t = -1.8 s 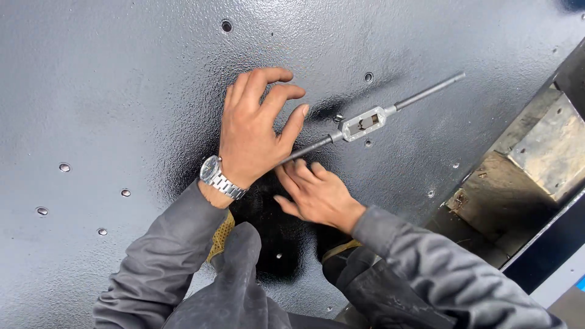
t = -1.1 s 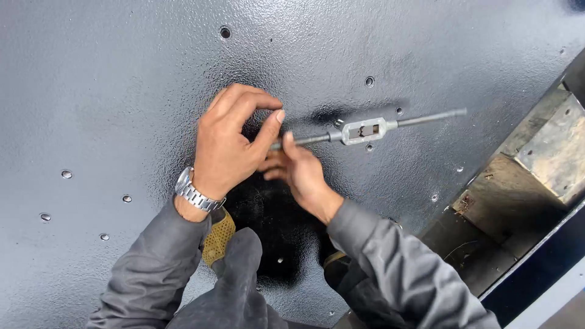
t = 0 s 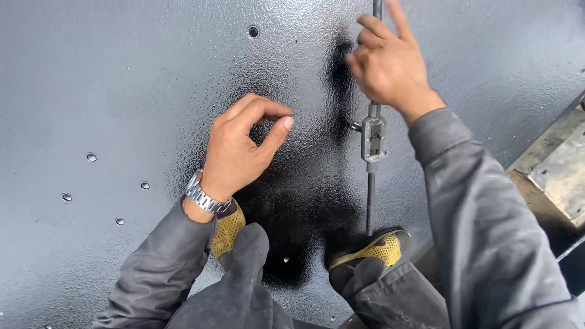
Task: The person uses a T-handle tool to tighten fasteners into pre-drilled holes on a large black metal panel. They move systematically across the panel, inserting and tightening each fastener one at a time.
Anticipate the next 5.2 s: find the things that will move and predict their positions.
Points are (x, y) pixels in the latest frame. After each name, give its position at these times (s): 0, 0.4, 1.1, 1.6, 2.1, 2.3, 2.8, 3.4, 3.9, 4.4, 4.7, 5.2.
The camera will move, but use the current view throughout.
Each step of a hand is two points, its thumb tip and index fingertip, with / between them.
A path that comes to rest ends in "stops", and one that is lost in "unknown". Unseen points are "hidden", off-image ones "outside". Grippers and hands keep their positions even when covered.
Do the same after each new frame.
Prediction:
metal T-handle tap wrench: (374, 139) (373, 129) (378, 125) (380, 135) (382, 135) (366, 138) (374, 135) (388, 143) (403, 148) (416, 104) (420, 100) (417, 95)
left hand: (289, 121)/(285, 113) (284, 118)/(279, 109) (283, 112)/(278, 106) (275, 123)/(270, 114) (285, 136)/(280, 128) (277, 140)/(273, 133) (297, 142)/(298, 133) (330, 155)/(322, 137) (350, 195)/(340, 192) (348, 221)/(343, 217) (335, 223)/(330, 217) (334, 223)/(329, 217)
right hand: (347, 56)/(357, 55) (386, 176)/(379, 200) (364, 181)/(365, 198) (336, 195)/(324, 176) (368, 185)/(370, 177) (400, 157)/(399, 151) (395, 174)/(402, 163) (349, 173)/(357, 165) (392, 142)/(386, 141) (409, 125)/(407, 87) (419, 98)/(403, 85) (416, 106)/(404, 93)

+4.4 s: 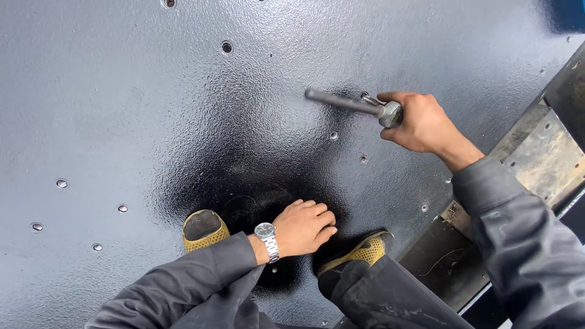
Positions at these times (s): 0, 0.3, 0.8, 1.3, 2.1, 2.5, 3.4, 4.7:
metal T-handle tap wrench: (391, 113) (395, 109) (392, 105) (374, 106) (396, 101) (389, 99) hidden (391, 102)
left hand: (333, 231)/(328, 227) (321, 233)/(316, 227) (320, 232)/(315, 226) (324, 232)/(319, 227) (282, 98)/(283, 99) (287, 103)/(288, 103) (269, 125)/(269, 121) (303, 134)/(304, 130)
right hand: (386, 134)/(381, 97) (393, 108)/(378, 95) (391, 115)/(380, 103) (375, 114)/(381, 104) (441, 116)/(454, 113) (307, 154)/(319, 125) unknown

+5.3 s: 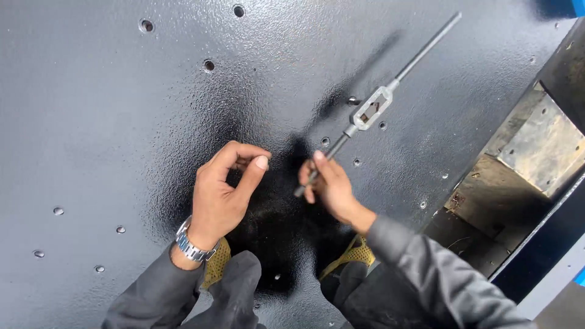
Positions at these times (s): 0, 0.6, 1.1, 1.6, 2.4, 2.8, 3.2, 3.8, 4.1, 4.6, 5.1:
metal T-handle tap wrench: (372, 108) (369, 113) (374, 110) (375, 110) (369, 101) (363, 98) (373, 104) (248, 96) (214, 82) (208, 77) (200, 51)
left hand: (262, 165)/(263, 159) (273, 182)/(272, 176) (301, 199)/(300, 193) (299, 201)/(300, 195) (300, 202)/(300, 196) (302, 208)/(301, 204) (316, 245)/(313, 239) (190, 277)/(188, 269) (101, 297)/(98, 286) outside (106, 178)/(109, 176)
right hand: (323, 150)/(311, 166) (344, 173)/(346, 167) (355, 168)/(358, 161) (376, 153)/(381, 147) (361, 118)/(376, 84) (365, 122)/(367, 101) (365, 106)/(348, 92) (238, 93)/(222, 79) (206, 84)/(198, 76) (203, 89)/(202, 82) (196, 85)/(202, 74)

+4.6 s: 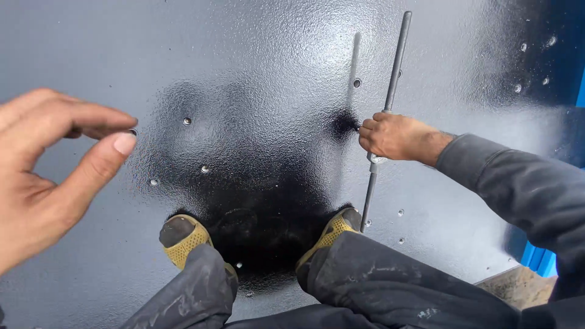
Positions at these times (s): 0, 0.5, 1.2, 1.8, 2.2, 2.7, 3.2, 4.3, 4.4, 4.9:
metal T-handle tap wrench: (381, 139) (385, 122) (386, 121) (379, 142) (383, 131) (379, 132) (388, 133) (375, 134) (378, 129) (377, 137)
left hand: (135, 133)/(125, 115) (328, 151)/(318, 148) (325, 135)/(319, 135) (335, 188)/(341, 165) (354, 196)/(351, 187) (332, 151)/(319, 149) (371, 91)/(368, 79) (351, 61)/(347, 60) (360, 64)/(354, 61) (349, 72)/(344, 69)
right hand: (371, 141)/(373, 136) (362, 132)/(367, 129) (408, 130)/(425, 103) (378, 150)/(361, 129) (361, 138)/(364, 129) (433, 118)/(449, 109) (314, 162)/(312, 141) (409, 146)/(408, 168) (374, 179)/(361, 199) (363, 49)/(361, 56)

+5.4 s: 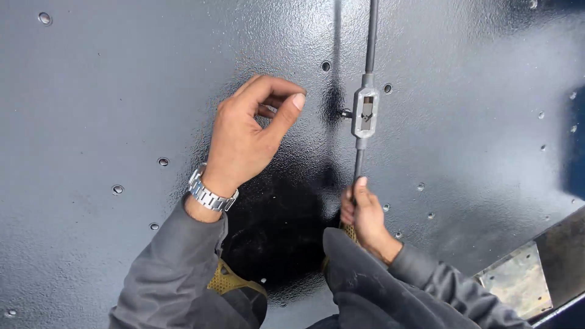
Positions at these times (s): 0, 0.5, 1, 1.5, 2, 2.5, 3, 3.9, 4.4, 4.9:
metal T-handle tap wrench: (366, 112) (366, 124) (359, 129) (359, 127) (355, 127) (361, 126) (366, 122) (418, 89) (409, 91) (417, 93)
left hand: (299, 100)/(296, 95) (312, 116)/(308, 106) (347, 118)/(343, 110) (332, 111)/(329, 104) (337, 112)/(332, 107) (336, 115)/(330, 110) (309, 110)/(302, 107) (310, 117)/(303, 115) (307, 114)/(302, 112) (298, 94)/(296, 92)
right hand: (363, 178)/(348, 196) (304, 95)/(279, 95) (363, 70)/(356, 44) (364, 125)/(376, 113) (360, 119)/(361, 105) (356, 107)/(354, 127) (364, 137)/(356, 126) (405, 99)/(387, 88) (401, 101)/(392, 92) (395, 101)/(398, 96)

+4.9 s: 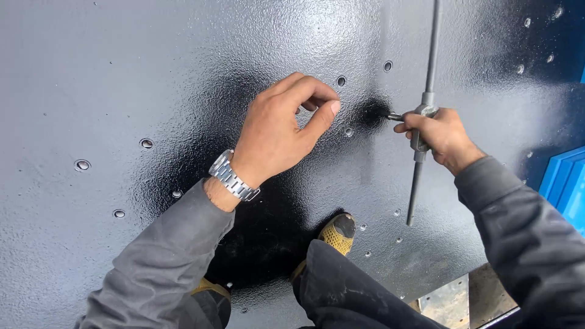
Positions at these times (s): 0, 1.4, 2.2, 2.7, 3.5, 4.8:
metal T-handle tap wrench: (423, 126) (426, 124) (426, 120) (426, 114) (411, 124) (417, 116)
left hand: (337, 107)/(332, 103) (353, 173)/(343, 166) (323, 99)/(318, 98) (324, 104)/(320, 100) (325, 116)/(321, 113) (338, 120)/(340, 118)
right hand: (402, 129)/(404, 124) (464, 97)/(493, 94) (454, 95)/(453, 102) (376, 37)/(350, 43) (383, 149)/(350, 152) (400, 60)/(361, 45)

